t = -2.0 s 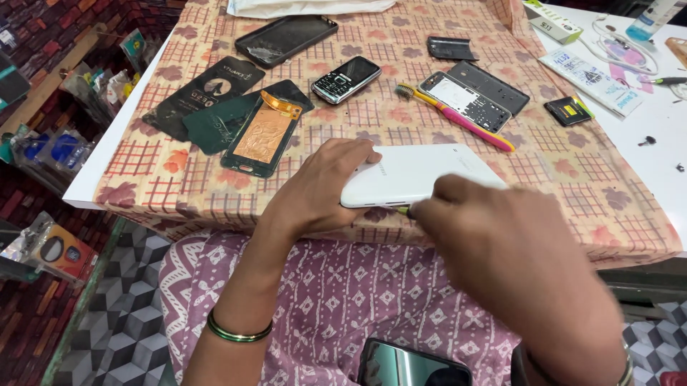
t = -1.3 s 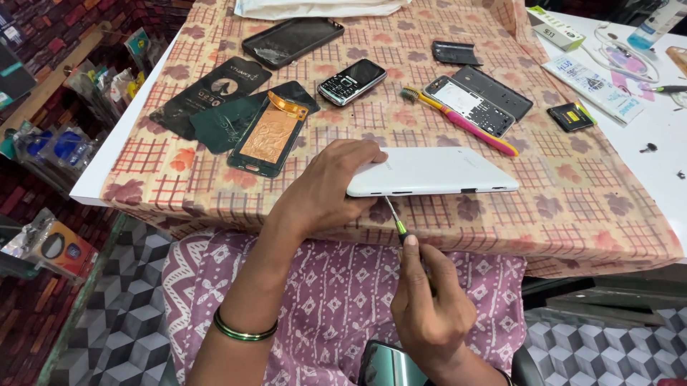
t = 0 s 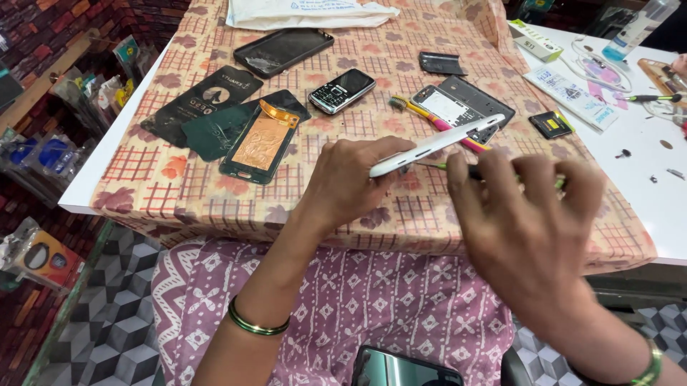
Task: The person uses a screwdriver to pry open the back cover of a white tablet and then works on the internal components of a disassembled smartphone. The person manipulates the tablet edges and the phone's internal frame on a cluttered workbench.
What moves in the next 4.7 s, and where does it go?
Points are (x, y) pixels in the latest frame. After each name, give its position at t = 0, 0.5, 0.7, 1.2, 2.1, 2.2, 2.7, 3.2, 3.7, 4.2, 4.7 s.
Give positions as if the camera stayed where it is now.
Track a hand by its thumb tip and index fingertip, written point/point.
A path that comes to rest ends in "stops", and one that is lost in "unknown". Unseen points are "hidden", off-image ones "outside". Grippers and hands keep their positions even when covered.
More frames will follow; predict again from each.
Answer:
white tablet: (437, 145) (435, 175) (427, 179) (422, 186) (438, 183) (437, 180) (437, 177) (444, 181) (425, 181) (392, 162) (391, 159)
green and black screwdriver: (476, 173) (455, 202) (422, 194) (425, 206) (426, 222) (427, 222) (416, 228) (463, 204) (498, 223) (479, 235) (518, 221)
left hand: (403, 174)/(412, 150) (395, 190)/(404, 173) (390, 199)/(403, 176) (391, 208)/(400, 183) (390, 199)/(401, 177) (392, 199)/(400, 175) (399, 188)/(399, 173) (394, 202)/(404, 176) (390, 196)/(390, 162) (384, 186)/(327, 102) (385, 162)/(305, 102)
right hand: (473, 165)/(462, 157) (469, 199)/(458, 179) (478, 191)/(457, 180) (449, 198)/(434, 189) (446, 223)/(444, 205) (447, 214)/(444, 200) (430, 230)/(430, 207) (469, 206)/(469, 194) (475, 195)/(476, 176) (449, 202)/(456, 186) (471, 203)/(461, 178)

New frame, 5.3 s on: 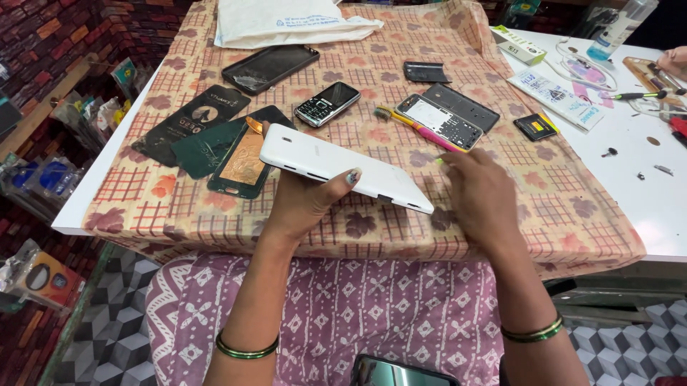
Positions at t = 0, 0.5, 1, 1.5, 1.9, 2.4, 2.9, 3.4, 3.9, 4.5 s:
white tablet: (343, 166) (343, 167) (349, 159) (383, 135) (369, 142) (379, 139) (396, 136) (409, 131) (400, 132) (398, 132)
green and black screwdriver: (442, 164) (432, 186) (450, 185) stops
left hand: (356, 175)/(341, 153) (353, 174)/(339, 150) (373, 168)/(349, 145) (447, 188)/(366, 96) (417, 186)/(384, 132) (430, 211)/(391, 127) (438, 219)/(386, 99) (437, 215)/(390, 82) (423, 220)/(407, 114) (428, 213)/(372, 90)
right hand: (445, 164)/(443, 156) (446, 183)/(431, 166) (430, 214)/(412, 187) (437, 218)/(435, 210) (434, 223)/(422, 185) (441, 227)/(424, 182) (440, 231)/(429, 177) (436, 237)/(439, 177) (433, 227)/(447, 175) (440, 227)/(430, 192)

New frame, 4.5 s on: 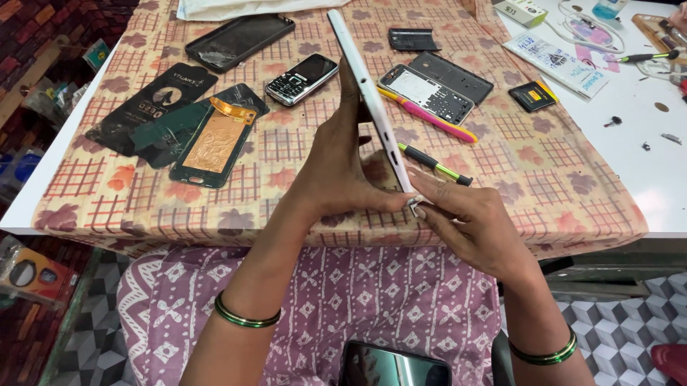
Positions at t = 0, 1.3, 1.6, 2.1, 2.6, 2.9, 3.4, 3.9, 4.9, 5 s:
left hand: (408, 196)/(343, 59) (408, 215)/(334, 65) (404, 217)/(334, 72) (409, 211)/(341, 69) (408, 213)/(337, 72) (410, 209)/(341, 72) (410, 210)/(347, 64) (408, 207)/(346, 69) (407, 209)/(341, 61) (406, 206)/(336, 65)
right hand: (423, 211)/(411, 173) (417, 223)/(406, 179) (410, 227)/(403, 180) (406, 226)/(402, 169) (407, 224)/(397, 175) (407, 225)/(396, 171) (402, 226)/(395, 176) (402, 226)/(397, 167) (404, 229)/(399, 172) (408, 228)/(402, 175)

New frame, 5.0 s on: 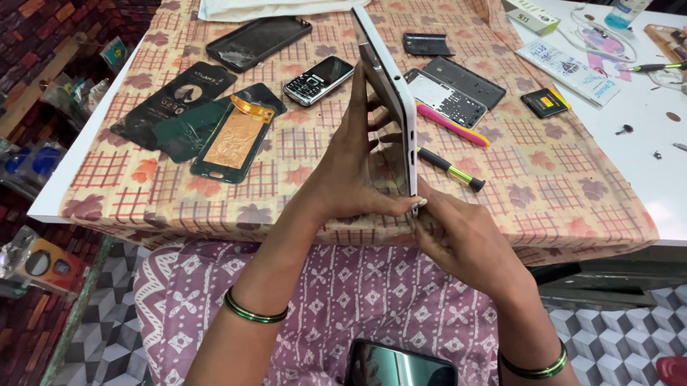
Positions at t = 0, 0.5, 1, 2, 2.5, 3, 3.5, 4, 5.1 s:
white tablet: (393, 114) (388, 114) (391, 113) (420, 111) (424, 110) (427, 110) (428, 109) (423, 109) (434, 109)
left hand: (419, 207)/(356, 68) (420, 214)/(350, 70) (416, 210)/(363, 67) (430, 211)/(380, 63) (426, 208)/(381, 63) (426, 209)/(382, 62) (425, 210)/(382, 64) (428, 209)/(377, 61) (432, 210)/(387, 67)
right hand: (419, 229)/(415, 177) (424, 205)/(415, 174) (418, 207)/(411, 153) (434, 196)/(427, 169) (438, 202)/(429, 161) (435, 200)/(433, 171) (441, 198)/(433, 162) (435, 202)/(434, 168) (433, 202)/(434, 159)

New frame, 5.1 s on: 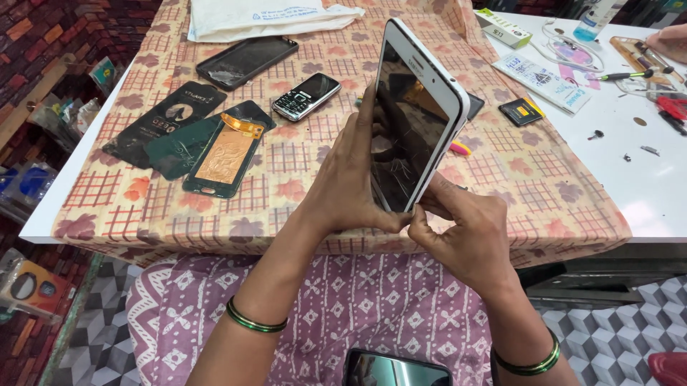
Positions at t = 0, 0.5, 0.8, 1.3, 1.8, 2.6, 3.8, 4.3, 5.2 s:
white tablet: (413, 122) (415, 122) (415, 108) (486, 108) (461, 172) (442, 151) (428, 140) stops
green and black screwdriver: (440, 178) (440, 178) (440, 178) (457, 174) (475, 169) (446, 147) (426, 152) (422, 153) (446, 160)
black and silver keypad phone: (306, 96) (306, 96) (306, 96) (306, 96) (306, 96) (306, 96) (344, 91) (351, 94) (351, 94)
disassembled smartphone frame: (456, 109) (456, 109) (456, 109) (456, 109) (456, 109) (456, 109) (456, 109) (448, 97) (442, 96)
left hand: (416, 218)/(368, 84) (414, 217)/(367, 84) (413, 209)/(342, 82) (376, 210)/(376, 95) (353, 244)/(371, 144) (377, 215)/(389, 137) (340, 118)/(337, 74) (422, 116)/(417, 83) (418, 109)/(395, 88)
right hand: (417, 211)/(416, 170) (419, 210)/(420, 176) (478, 184)/(471, 169) (446, 198)/(449, 182) (472, 192)/(472, 179) (455, 167)/(460, 154) (438, 182)/(431, 163) (421, 194)/(423, 164) (460, 212)/(448, 179)

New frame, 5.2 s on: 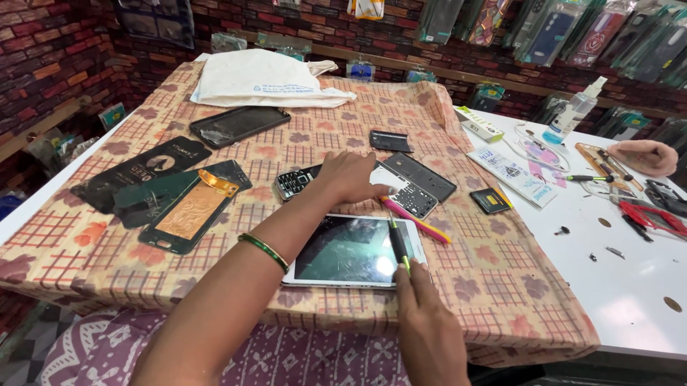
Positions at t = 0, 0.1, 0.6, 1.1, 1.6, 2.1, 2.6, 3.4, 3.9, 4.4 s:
white tablet: (352, 252) (352, 252) (352, 252) (352, 252) (352, 252) (352, 252) (352, 252) (342, 230) (341, 216) (341, 211)
green and black screwdriver: (401, 250) (399, 250) (394, 248) (390, 243) (388, 239) (385, 240) (418, 248) (442, 280) (436, 271) (482, 276)
disassembled smartphone frame: (399, 190) (401, 191) (417, 183) (358, 151) (361, 303) (357, 299) (369, 294) (376, 278) (376, 260) (352, 243)
left hand: (387, 194)/(368, 172) (386, 196)/(371, 170) (401, 171)/(384, 152) (326, 116)/(329, 123) (347, 238)/(349, 247) (350, 243)/(351, 248) (352, 241)/(344, 243) (345, 234)/(333, 235) (351, 217)/(337, 215) (319, 211)/(319, 211)
right hand: (415, 303)/(405, 267) (407, 302)/(402, 266) (404, 298)/(399, 265) (398, 288)/(397, 262) (392, 276)/(395, 257) (398, 271)/(400, 256) (429, 275)/(437, 262) (460, 282)/(476, 258) (421, 270)/(425, 253) (483, 266)/(473, 260)

